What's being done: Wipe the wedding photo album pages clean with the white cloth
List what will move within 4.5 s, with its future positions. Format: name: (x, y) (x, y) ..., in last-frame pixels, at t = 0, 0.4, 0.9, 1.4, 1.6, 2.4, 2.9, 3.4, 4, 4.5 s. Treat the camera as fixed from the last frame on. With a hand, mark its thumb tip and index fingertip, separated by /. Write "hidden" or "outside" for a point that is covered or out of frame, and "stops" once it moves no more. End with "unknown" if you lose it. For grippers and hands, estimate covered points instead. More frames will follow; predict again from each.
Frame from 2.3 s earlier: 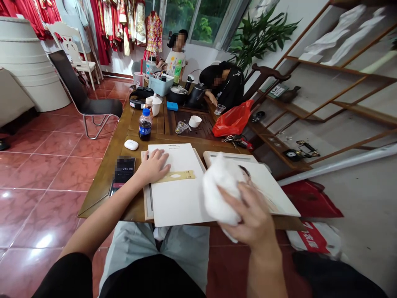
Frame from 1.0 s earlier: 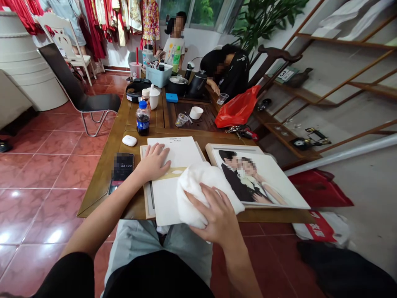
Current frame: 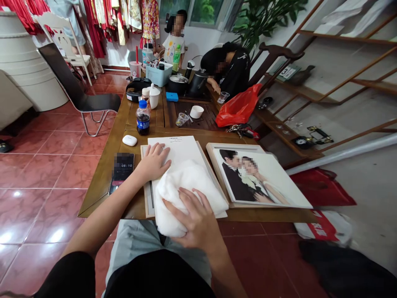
white cloth: (187, 195) (205, 192) (177, 196) (210, 192) (194, 193) (206, 171) (189, 168) (192, 158) (186, 148) (189, 153)
right hand: (165, 230)/(163, 200) (178, 220)/(178, 193) (157, 233)/(155, 201) (187, 211)/(187, 187) (170, 219)/(169, 190) (191, 178)/(190, 160) (177, 195)/(169, 171) (179, 167)/(175, 151) (173, 156)/(170, 143) (180, 162)/(175, 149)

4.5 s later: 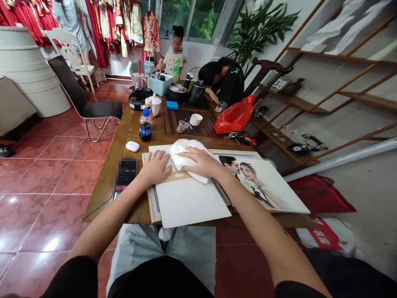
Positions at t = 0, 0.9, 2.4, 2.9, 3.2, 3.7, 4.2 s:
white cloth: (190, 159) (200, 179) (182, 199) (208, 197) (182, 198) (214, 195) (179, 198)
right hand: (181, 167)/(176, 155) (191, 195)/(185, 176) (161, 235)/(159, 203) (185, 216)/(185, 192) (159, 228)/(158, 197) (192, 209)/(191, 187) (157, 234)/(154, 200)

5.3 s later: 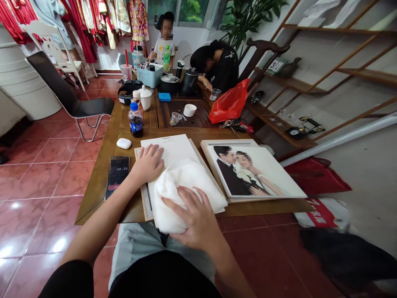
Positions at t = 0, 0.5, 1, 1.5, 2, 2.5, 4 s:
white cloth: (186, 195) (210, 189) (196, 169) (193, 171) (200, 185) (180, 147) (185, 152)
right hand: (165, 228)/(162, 198) (190, 203)/(189, 182) (179, 170)/(180, 156) (176, 172)/(179, 157) (194, 185)/(189, 167) (178, 160)/(171, 142) (176, 164)/(170, 150)

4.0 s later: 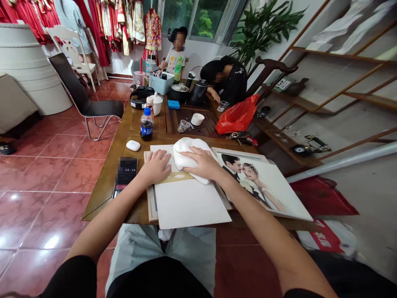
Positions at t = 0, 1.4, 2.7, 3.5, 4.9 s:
white cloth: (192, 158) (177, 207) (203, 201) (188, 204) (189, 200)
right hand: (184, 169)/(178, 155) (165, 255)/(153, 217) (179, 226)/(177, 198) (225, 182)/(225, 168) (171, 226)/(167, 192)

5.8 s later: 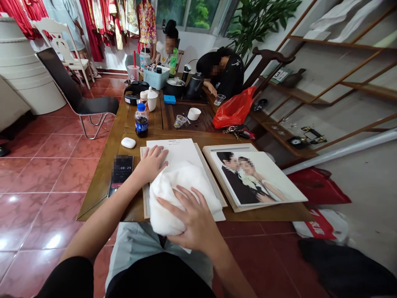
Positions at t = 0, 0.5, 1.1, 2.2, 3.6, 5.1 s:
white cloth: (182, 198) (191, 197) (205, 197) (181, 196) (193, 199) (183, 198)
right hand: (164, 230)/(158, 198) (174, 220)/(171, 193) (184, 213)/(184, 188) (159, 225)/(158, 196) (174, 220)/(171, 198) (163, 223)/(161, 198)

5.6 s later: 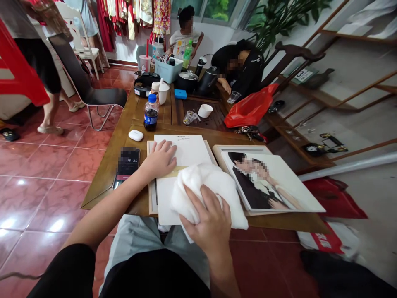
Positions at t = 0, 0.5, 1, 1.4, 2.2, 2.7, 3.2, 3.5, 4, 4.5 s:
white cloth: (206, 197) (201, 195) (185, 196) (218, 197) (204, 196) (189, 195) (214, 196) (204, 195) (191, 194) (211, 175)
right hand: (182, 208)/(184, 187) (178, 213)/(179, 190) (162, 215)/(165, 189) (194, 207)/(196, 186) (180, 209)/(184, 186) (167, 212)/(169, 188) (189, 204)/(194, 182) (180, 207)/(182, 185) (168, 214)/(171, 189) (197, 181)/(201, 164)

